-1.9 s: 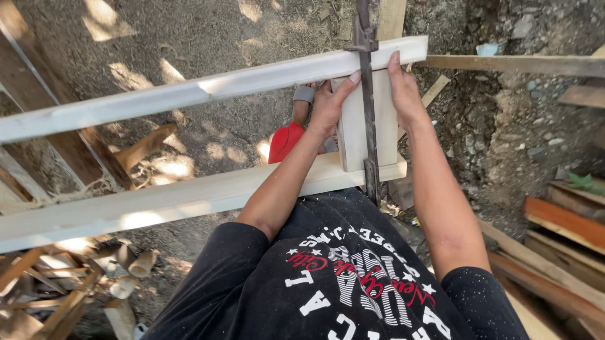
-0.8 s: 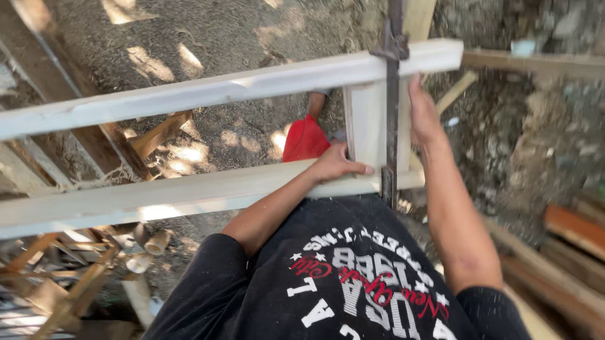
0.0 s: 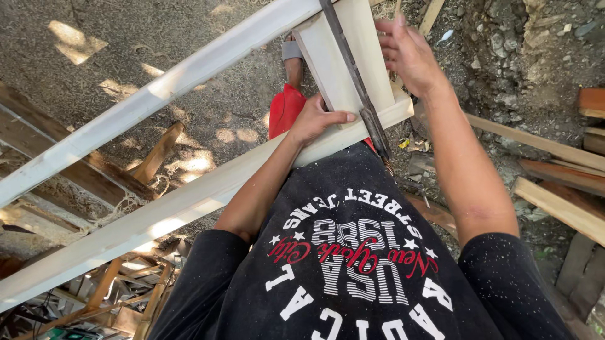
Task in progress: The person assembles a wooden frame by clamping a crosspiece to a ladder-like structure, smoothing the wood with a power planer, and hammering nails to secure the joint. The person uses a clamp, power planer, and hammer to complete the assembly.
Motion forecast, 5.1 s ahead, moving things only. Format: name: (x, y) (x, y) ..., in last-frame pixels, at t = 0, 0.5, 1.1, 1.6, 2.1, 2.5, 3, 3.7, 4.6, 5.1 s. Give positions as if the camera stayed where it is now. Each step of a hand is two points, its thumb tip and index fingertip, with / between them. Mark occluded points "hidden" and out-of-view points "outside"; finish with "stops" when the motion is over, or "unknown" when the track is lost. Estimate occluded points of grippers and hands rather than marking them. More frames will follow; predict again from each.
short pale wooden block: (345, 59) (340, 62) (332, 69) (318, 68) (298, 82) (236, 183) outside outside outside outside
left hand: (351, 118)/(345, 97) (350, 118)/(345, 98) (345, 119)/(342, 98) (341, 104)/(334, 96) (308, 62)/(312, 66) (253, 135)/(267, 112) (285, 310)/(264, 286) (208, 333)/(209, 327) outside outside
right hand: (402, 22)/(376, 25) (388, 68)/(381, 59) (376, 81)/(374, 61) (360, 85)/(366, 79) (368, 71)/(368, 66) (377, 54)/(375, 53) (301, 292)/(259, 256) outside outside outside

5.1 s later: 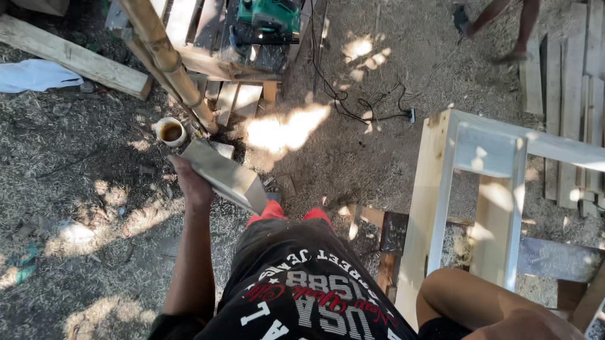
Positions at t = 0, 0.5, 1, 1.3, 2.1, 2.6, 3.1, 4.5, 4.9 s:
short pale wooden block: (224, 177) (268, 80) (289, 26) (275, 14) outside outside outside outside outside
green power planer: (269, 14) (269, 14) (269, 14) (267, 10) (361, 9) (413, 8) outside (399, 17) (391, 6)
left hand: (176, 163)/(181, 144) (225, 81)/(219, 76) (235, 59)/(245, 60) (228, 57)/(241, 55) (210, 6)/(216, 26) (221, 10)/(227, 16) outside (260, 24)/outside outside
right hand: outside (521, 47)/(493, 56) outside (279, 6)/outside outside outside outside outside/(407, 9) outside

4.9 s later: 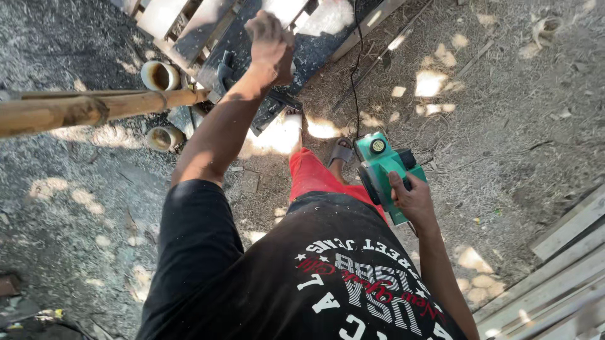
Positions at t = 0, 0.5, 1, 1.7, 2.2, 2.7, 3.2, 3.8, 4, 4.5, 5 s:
short pale wooden block: (282, 11) (268, 45) (268, 54) (301, 47) (295, 33) (300, 40) (303, 46) (293, 32) (294, 30) (303, 43) (300, 32)
green power planer: (389, 177) (341, 146) (272, 98) (300, 89) (283, 63) (275, 25) (286, 85) (272, 53) (272, 48) (281, 68) (289, 56)
left hand: (291, 58)/(281, 14) (249, 9)/(260, 26) (270, 13)/(286, 27) (308, 10)/(325, 30) (306, 6)/(324, 28) (315, 11)/(324, 25) (310, 8)/(327, 28) (305, 7)/(324, 30) (306, 7)/(324, 31) (312, 14)/(327, 31) (307, 11)/(323, 31)
right hand: (391, 173)/(391, 186) (379, 155)/(368, 158) (320, 113)/(317, 115) (339, 119)/(337, 126) (320, 95)/(320, 104) (316, 51)/(318, 54) (326, 111)/(326, 117) (311, 84)/(314, 100) (311, 81)/(314, 101) (317, 98)/(316, 110) (318, 96)/(319, 107)

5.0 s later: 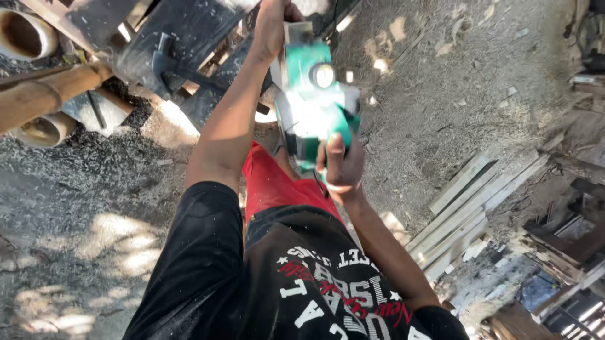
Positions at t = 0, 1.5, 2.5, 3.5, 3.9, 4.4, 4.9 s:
short pale wooden block: (293, 42) (296, 51) (320, 59) (294, 67) (284, 70) (280, 85) (277, 136)
green power planer: (317, 106) (318, 122) (413, 173) (329, 143) (306, 111) (299, 87) (395, 165)
left hand: outside/(298, 26) (286, 3)/(301, 25) (322, 94)/(294, 58) (291, 50)/(289, 45) (286, 45)/(288, 44) (283, 43)/(289, 48) (256, 109)/(262, 91)
right hand: (335, 143)/(323, 144) (342, 149)/(326, 148) (453, 181)/(417, 169) (358, 167)/(346, 166) (338, 130)/(328, 135) (333, 85)/(325, 89) (433, 172)/(408, 164)

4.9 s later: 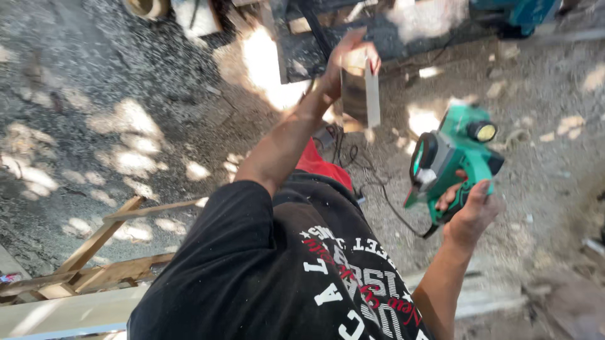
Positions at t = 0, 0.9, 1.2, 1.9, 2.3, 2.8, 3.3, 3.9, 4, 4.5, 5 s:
short pale wooden block: (360, 93) (388, 46) (381, 54) (391, 53) (400, 52) (391, 65) (383, 60) (375, 56) (373, 54) (374, 67) (376, 81)
green power planer: (454, 162) (400, 100) (407, 80) (454, 59) (457, 187) (423, 165) (400, 122) (398, 84) (397, 75) (392, 44) outside
left hand: (363, 56)/(373, 48) (404, 1)/(402, 22) (405, 4)/(399, 27) unknown
right hand: (491, 179)/(462, 171) (419, 132)/(400, 135) (428, 107)/(406, 119) (486, 85)/(465, 76) (500, 211)/(465, 196) (442, 189)/(420, 186) (414, 151)/(402, 152) (411, 112)/(399, 119) (411, 103)/(398, 112) (405, 71)/(398, 88) (470, 34)/(454, 49)

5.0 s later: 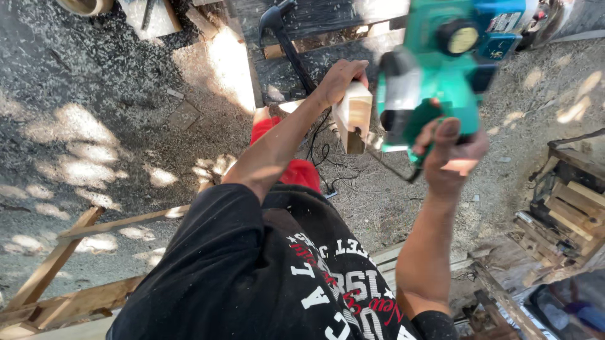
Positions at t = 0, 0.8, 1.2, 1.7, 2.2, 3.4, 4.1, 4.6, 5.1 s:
short pale wooden block: (354, 115) (186, 250) (98, 301) outside outside outside outside outside outside
green power planer: (435, 76) (338, 74) (342, 78) hidden hidden hidden hidden hidden hidden
black claw hammer: (291, 52) hidden hidden hidden outside outside outside outside outside
left hand: (361, 66)/(362, 88) (110, 237)/(156, 246) (46, 313)/(63, 309) outside outside outside outside outside outside
right hand: (449, 122)/(431, 118) (320, 25)/(327, 21) (236, 58)/(244, 55) (114, 153)/(126, 151) outside outside outside outside outside

